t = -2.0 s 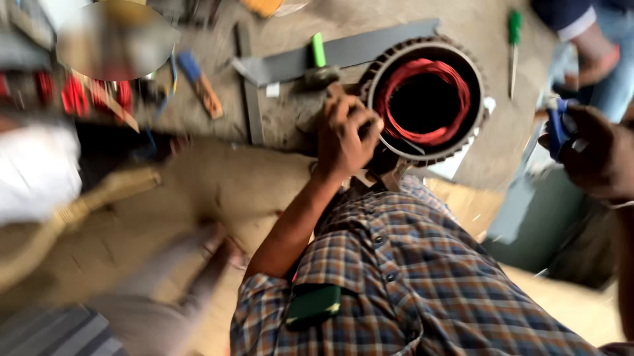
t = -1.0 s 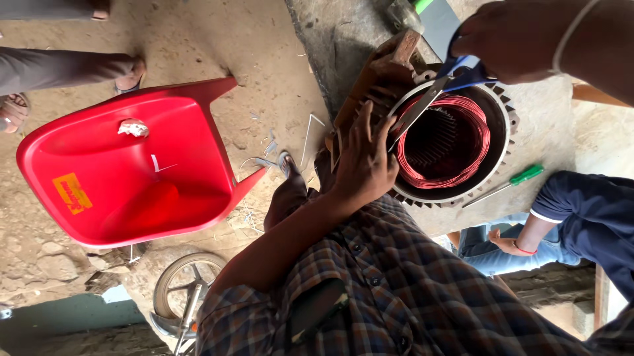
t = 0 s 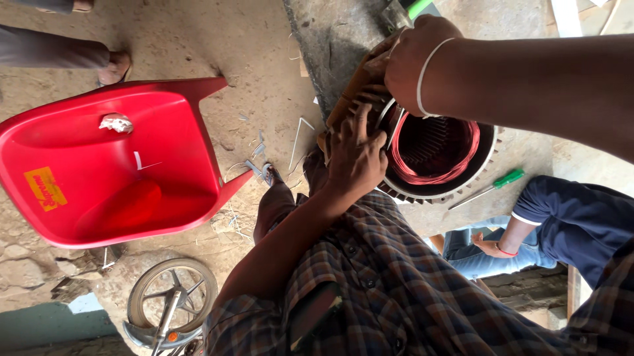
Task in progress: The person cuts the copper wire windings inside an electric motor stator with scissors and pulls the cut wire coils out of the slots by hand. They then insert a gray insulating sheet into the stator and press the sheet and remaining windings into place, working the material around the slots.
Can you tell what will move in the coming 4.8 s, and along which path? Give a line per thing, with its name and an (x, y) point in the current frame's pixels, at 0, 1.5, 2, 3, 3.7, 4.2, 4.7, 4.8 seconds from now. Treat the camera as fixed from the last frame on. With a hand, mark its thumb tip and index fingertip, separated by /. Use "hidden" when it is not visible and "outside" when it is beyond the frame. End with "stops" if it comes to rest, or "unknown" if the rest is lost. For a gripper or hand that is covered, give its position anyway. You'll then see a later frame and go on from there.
blue-handled scissors: (398, 127) (378, 120) hidden hidden (401, 79) (401, 99) (404, 124) (405, 130)
left hand: (381, 154)/(378, 139) (374, 152)/(370, 146) (379, 140)/(377, 131) (379, 136)/(362, 92) (392, 132)/(375, 97) (384, 129)/(373, 92) (384, 137)/(377, 99) (381, 140)/(375, 101)
right hand: (417, 92)/(411, 89) (409, 111)/(407, 80) (392, 103)/(396, 72) (423, 83)/(420, 63) (400, 100)/(402, 81) (391, 106)/(397, 87) (399, 118)/(410, 100) (441, 123)/(460, 106)

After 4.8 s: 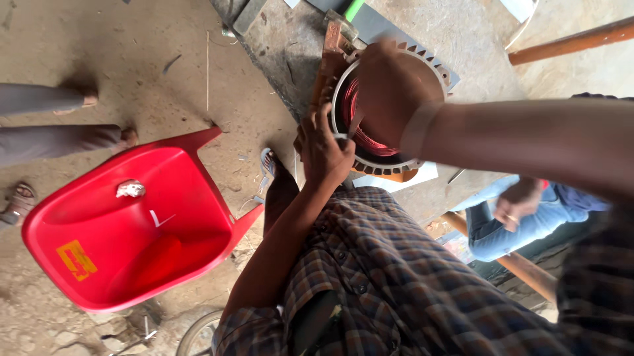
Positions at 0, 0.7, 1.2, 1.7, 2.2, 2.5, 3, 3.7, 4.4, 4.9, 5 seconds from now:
blue-handled scissors: (355, 124) (467, 175) (321, 157) (298, 87) (311, 33) (323, 51) stops
large finned motor stator with copper windings: (389, 109) (389, 109) (389, 109) (389, 109) (389, 109) (389, 109) (389, 109) (425, 131) stops
white insulating paper strip: (401, 179) (401, 179) (401, 179) (401, 179) (401, 179) (401, 179) (440, 217) (420, 239) (455, 243) (486, 165) (477, 159)
small gray sheet offcut: (341, 137) (263, 158) hidden hidden hidden hidden hidden hidden hidden hidden hidden
left hand: (344, 141)/(325, 106) (254, 164)/(240, 140) (342, 175)/(356, 140) (317, 102)/(316, 88) (306, 53)/(309, 31) (236, 109)/(242, 82) (287, 89)/(292, 69) (394, 158)/(403, 146) (380, 153)/(387, 145) (385, 160)/(394, 155) (386, 159)/(394, 156)
right hand: (387, 109)/(399, 89) (446, 170)/(450, 161) (336, 197)/(338, 159) (332, 196)/(346, 178) (393, 233)/(396, 236) (384, 190)/(423, 211) (410, 210)/(417, 218) (421, 240)/(421, 235) (412, 226)/(410, 226) (424, 187)/(442, 181) (421, 186)/(438, 180)

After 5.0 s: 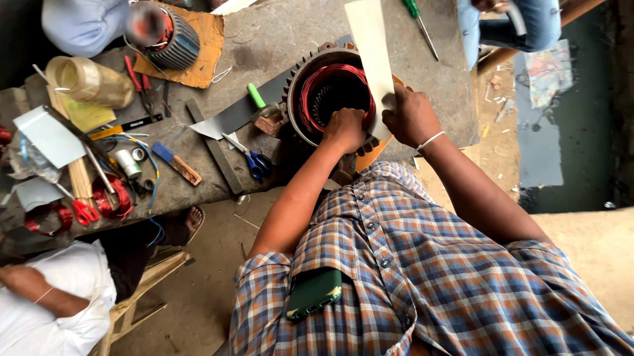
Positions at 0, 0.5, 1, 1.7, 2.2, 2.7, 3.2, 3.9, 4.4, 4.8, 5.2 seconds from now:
large finned motor stator with copper windings: (337, 99) (338, 98) (338, 101) (341, 101) (334, 98) (336, 95) (338, 96) (350, 107) (355, 111) (358, 112) (365, 117)
white insulating paper strip: (372, 64) (368, 66) (353, 64) (427, 82) (398, 57) (368, 55) (374, 54) (393, 79) (376, 77) (362, 66) (372, 75)
orange cardboard tray: (372, 153) (372, 153) (391, 97) (380, 160) (410, 129) (412, 126) (412, 126) (415, 108) (409, 85) (379, 65) (356, 50)
left hand: (359, 130)/(360, 123) (357, 132)/(362, 123) (360, 138)/(365, 123) (368, 131)/(358, 121) (361, 125)/(353, 119) (364, 125)/(361, 116) (365, 123)/(364, 118) (384, 73)/(377, 76) (366, 58)/(364, 63) (358, 63)/(357, 67) (356, 72)/(355, 77)
right hand: (387, 112)/(387, 96) (385, 112)/(390, 99) (385, 111)/(383, 104) (409, 114)/(422, 104) (390, 101)/(395, 92) (374, 106)/(382, 95) (363, 119)/(377, 103) (386, 109)/(388, 108) (389, 100)/(393, 95) (380, 78)/(379, 76) (396, 98)/(396, 93)

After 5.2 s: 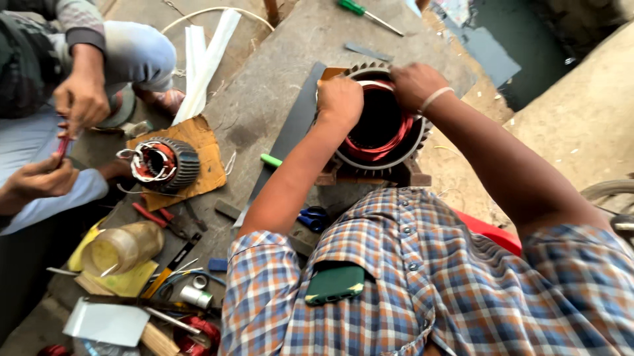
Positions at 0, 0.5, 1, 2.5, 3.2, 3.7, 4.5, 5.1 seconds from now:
blue-handled scissors: (309, 217) (309, 217) (309, 217) (309, 217) (297, 214) (310, 228) (284, 228) (281, 227)
white insulating paper strip: (376, 84) (392, 88) (383, 81) (365, 90) stops
long gray insulating sheet: (295, 129) (295, 129) (295, 129) (295, 129) (269, 153) (272, 154) (280, 148) (283, 147)
orange cardboard tray: (333, 73) (328, 79) (327, 79) (321, 91) stops
left hand: (347, 91)/(347, 94) (379, 77)/(380, 81) (364, 72)/(367, 73) (234, 235)/(209, 252) (261, 210)/(262, 215) (260, 214)/(262, 216) (268, 218)/(268, 220) (268, 219)/(267, 219)
right hand: (397, 90)/(393, 86) (410, 110)/(410, 108) (396, 85)/(395, 84) (383, 192)/(367, 185) (310, 224)/(308, 212) (323, 234)/(325, 236) (295, 230)/(297, 239) (285, 232)/(290, 238)

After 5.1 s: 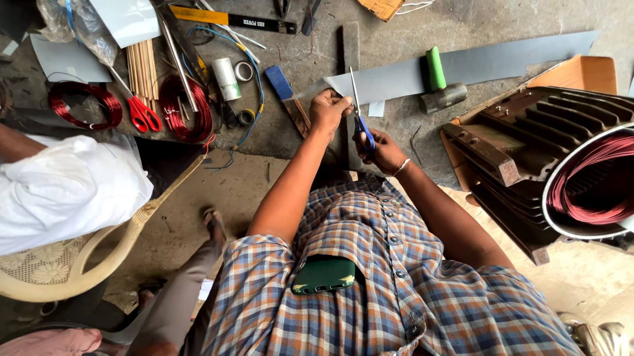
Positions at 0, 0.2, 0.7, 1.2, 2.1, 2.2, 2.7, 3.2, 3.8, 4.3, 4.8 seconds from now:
blue-handled scissors: (361, 121) (374, 124) (403, 128) (416, 151) stops
large finned motor stator with copper windings: (575, 168) (575, 168) (575, 168) (575, 168) (575, 168) (575, 168) (575, 168) (575, 168) (575, 168) (575, 168) (593, 171)
long gray insulating sheet: (466, 65) (471, 64) (471, 64) (472, 62) outside outside outside (590, 221) (548, 228) (549, 241) (591, 205)
small gray sheet offcut: (337, 85) (322, 84) hidden hidden hidden hidden hidden hidden hidden hidden hidden
left hand: (352, 95)/(349, 94) (340, 92)/(339, 91) (382, 151)/(389, 143) (387, 68)/(387, 45) outside outside outside outside outside outside outside
right hand: (360, 131)/(352, 137) (369, 141)/(367, 136) (395, 155)/(402, 146) outside outside outside outside (620, 225)/outside (625, 211)/outside outside outside

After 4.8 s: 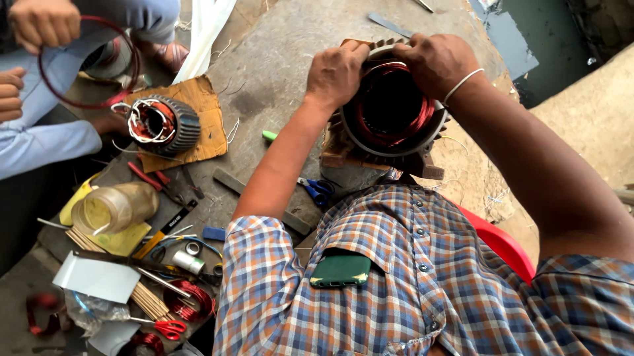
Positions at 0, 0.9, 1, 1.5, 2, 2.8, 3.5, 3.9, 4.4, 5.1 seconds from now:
long gray insulating sheet: (436, 109) (460, 133) (461, 136) (463, 134) (462, 131) (431, 139) (415, 115) (406, 112) (392, 122) (386, 125)
left hand: (358, 62)/(363, 54) (375, 54)/(375, 58) (376, 51)/(381, 54) (406, 56)/(409, 58) (414, 57)/(421, 57) (423, 58)/(431, 55) (420, 114)/(410, 102) (405, 109)/(402, 111) (367, 123)/(367, 126) (350, 133)/(352, 127)
right hand: (411, 57)/(401, 53) (416, 59)/(414, 60) (421, 63)/(416, 59) (439, 74)/(442, 72) (448, 90)/(452, 80) (448, 109)/(459, 90) (437, 90)/(429, 92) (419, 91)/(413, 91) (412, 96)/(401, 98) (411, 97)/(396, 102)

